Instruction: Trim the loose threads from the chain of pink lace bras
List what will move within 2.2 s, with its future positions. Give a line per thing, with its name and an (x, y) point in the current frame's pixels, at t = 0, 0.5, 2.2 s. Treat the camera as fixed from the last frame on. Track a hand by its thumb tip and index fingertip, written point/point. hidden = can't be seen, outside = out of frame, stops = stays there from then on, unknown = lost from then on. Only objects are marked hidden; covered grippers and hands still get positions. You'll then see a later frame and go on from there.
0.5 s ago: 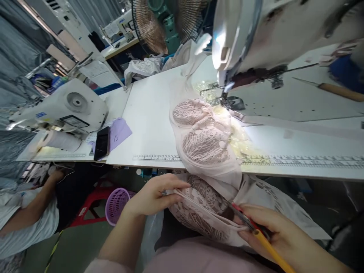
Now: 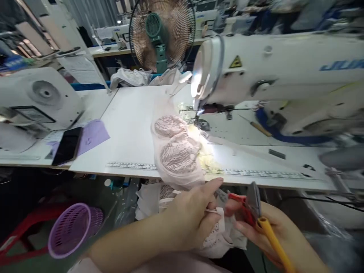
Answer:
scissors with red and orange handles: (256, 214) hidden (235, 230)
pink lace bra: (215, 231) (219, 237) (200, 230)
left hand: (215, 215)/(223, 179) (229, 216)/(224, 223) (218, 211)/(209, 208)

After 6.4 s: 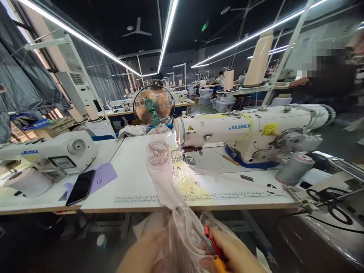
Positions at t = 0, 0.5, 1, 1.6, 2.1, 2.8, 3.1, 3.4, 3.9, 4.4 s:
scissors with red and orange handles: hidden (218, 236) (192, 216) (180, 218) (190, 210) (195, 231) (236, 260) outside outside (188, 271)
pink lace bra: hidden (177, 270) outside (177, 235) (197, 236) (209, 272) outside outside outside (172, 266)

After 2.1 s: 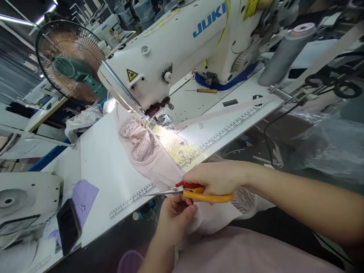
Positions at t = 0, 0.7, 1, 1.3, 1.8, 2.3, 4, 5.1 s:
scissors with red and orange handles: (189, 193) (205, 222) (257, 221) (236, 245) (215, 238) (211, 234) hidden hidden
pink lace bra: (208, 216) (236, 250) (226, 262) outside (204, 262) (197, 253) (211, 228) (206, 250)
left hand: (199, 205)/(191, 207) (220, 222)/(213, 215) (210, 242)/(203, 242) (202, 252)/(196, 250) (186, 242)/(182, 245) (183, 235)/(180, 239) (201, 233)/(208, 234) (174, 225)/(169, 217)
right hand: (199, 196)/(201, 193) (216, 219)/(219, 210) (251, 252)/(250, 238) outside/(256, 263) (222, 265)/(236, 251) (215, 257)/(229, 251) unknown

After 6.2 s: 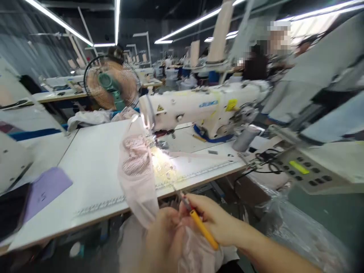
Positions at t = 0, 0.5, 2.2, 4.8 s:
scissors with red and orange handles: (193, 213) (195, 210) (196, 259) hidden
pink lace bra: (193, 250) (186, 267) (163, 265) outside
left hand: (183, 227)/(180, 220) (187, 234)/(183, 236) (142, 229)/(138, 232) (182, 244)/(176, 247)
right hand: (184, 222)/(190, 219) (178, 226)/(184, 223) (196, 257)/(198, 260) unknown

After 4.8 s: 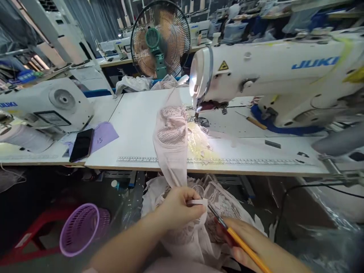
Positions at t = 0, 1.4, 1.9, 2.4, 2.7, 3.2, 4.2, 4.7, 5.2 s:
scissors with red and orange handles: hidden (227, 221) (216, 243) (182, 234) (198, 232) (233, 245) (243, 239) (257, 231) (248, 221)
pink lace bra: (191, 231) (184, 229) (172, 220) (156, 223) (157, 235) (160, 236) (163, 222) (168, 216) (173, 215)
left hand: (207, 211)/(199, 211) (203, 207)/(195, 206) (174, 195)/(168, 195) (141, 209)/(140, 210) (132, 220)/(132, 220) (124, 214)/(121, 216) (128, 201)/(121, 200) unknown

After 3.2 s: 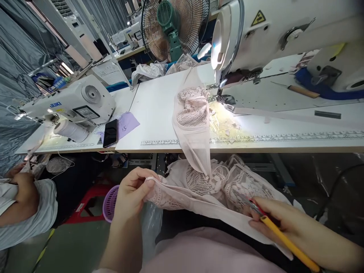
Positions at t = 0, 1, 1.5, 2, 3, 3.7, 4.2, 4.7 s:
scissors with red and orange handles: (264, 218) (276, 214) (293, 208) (282, 197) (242, 190) (263, 123) (267, 125) (267, 125)
pink lace bra: (188, 201) (189, 192) (193, 188) (198, 186) (194, 186) (202, 187) (178, 188) (182, 188)
left hand: (155, 180)/(152, 182) (155, 174)/(149, 173) unknown
right hand: (247, 219)/(262, 225) (261, 204)/(272, 209) (273, 194)/(282, 197) (275, 194)/(283, 193) (250, 190)/(253, 193) (266, 132)/(266, 137) (194, 188)/(192, 193) (201, 193)/(201, 200)

